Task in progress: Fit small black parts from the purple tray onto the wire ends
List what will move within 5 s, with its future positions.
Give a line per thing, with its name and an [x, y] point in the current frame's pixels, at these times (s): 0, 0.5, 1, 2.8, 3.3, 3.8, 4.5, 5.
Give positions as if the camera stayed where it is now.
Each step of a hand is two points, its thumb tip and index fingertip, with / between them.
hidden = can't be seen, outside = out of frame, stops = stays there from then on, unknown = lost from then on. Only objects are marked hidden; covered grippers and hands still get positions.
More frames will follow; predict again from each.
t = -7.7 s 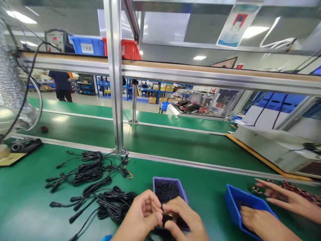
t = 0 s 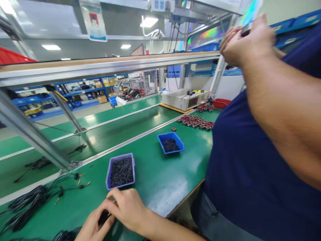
bundled black cable with colored wire ends: [104, 218] [103, 195] [112, 192] [102, 173] [108, 178] [111, 180] [109, 184] [110, 185]
purple tray of small black parts: [121, 171] [121, 171] [121, 171] [130, 179] [111, 169] stops
left hand: [113, 209]/[115, 198] [104, 195]/[113, 198] [109, 192]/[114, 177] [106, 162]/[110, 165] [113, 169]/[116, 175] [115, 172]/[118, 180] [118, 175]/[121, 178] [120, 179]/[122, 181]
right hand: [106, 199]/[110, 194] [104, 191]/[104, 194] [107, 193]/[105, 200] [132, 159]/[132, 157] [129, 175]/[125, 177] [131, 169]/[127, 174] [124, 166]/[119, 174] [124, 163]/[120, 170]

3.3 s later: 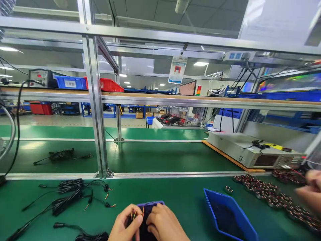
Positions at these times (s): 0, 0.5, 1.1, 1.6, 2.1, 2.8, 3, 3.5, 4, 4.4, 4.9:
bundled black cable with colored wire ends: [133, 218] [136, 224] [132, 228] [133, 229] [132, 225] [132, 228] [131, 228] [132, 229] [132, 229] [134, 233] [131, 228]
left hand: [142, 210]/[141, 219] [144, 217]/[141, 226] [143, 220]/[144, 226] [143, 228]/[145, 232] [145, 216]/[144, 224] [143, 228]/[142, 232] [142, 226]/[142, 231] [144, 227]/[143, 233] [144, 227]/[144, 233] [145, 228]/[146, 234] [145, 222]/[143, 230]
right hand: [151, 225]/[147, 225] [156, 218]/[151, 223] [154, 213]/[147, 221] [157, 211]/[151, 219] [152, 213]/[146, 219] [155, 212]/[149, 218] [154, 213]/[148, 220] [155, 211]/[149, 218] [155, 212]/[149, 219] [157, 213]/[151, 223] [148, 217]/[142, 223]

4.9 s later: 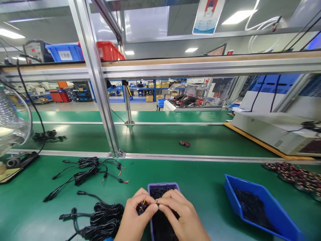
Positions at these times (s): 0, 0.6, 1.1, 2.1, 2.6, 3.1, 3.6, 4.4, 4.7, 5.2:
bundled black cable with colored wire ends: [143, 207] [145, 210] [146, 212] [143, 202] [144, 205] [141, 202] [143, 200] [147, 207] stops
left hand: [157, 203]/[156, 209] [162, 207]/[158, 215] [162, 209]/[158, 218] [156, 201]/[150, 204] [160, 208]/[152, 207] [152, 203]/[149, 203] [154, 200]/[150, 202] [158, 204]/[155, 211] stops
right hand: [161, 200]/[155, 204] [171, 194]/[160, 199] [170, 197]/[162, 204] [161, 204]/[155, 203] [162, 211]/[160, 217] [160, 228]/[164, 236] [164, 199]/[159, 205] [166, 197]/[162, 204] [166, 201]/[161, 207] [164, 201]/[158, 208]

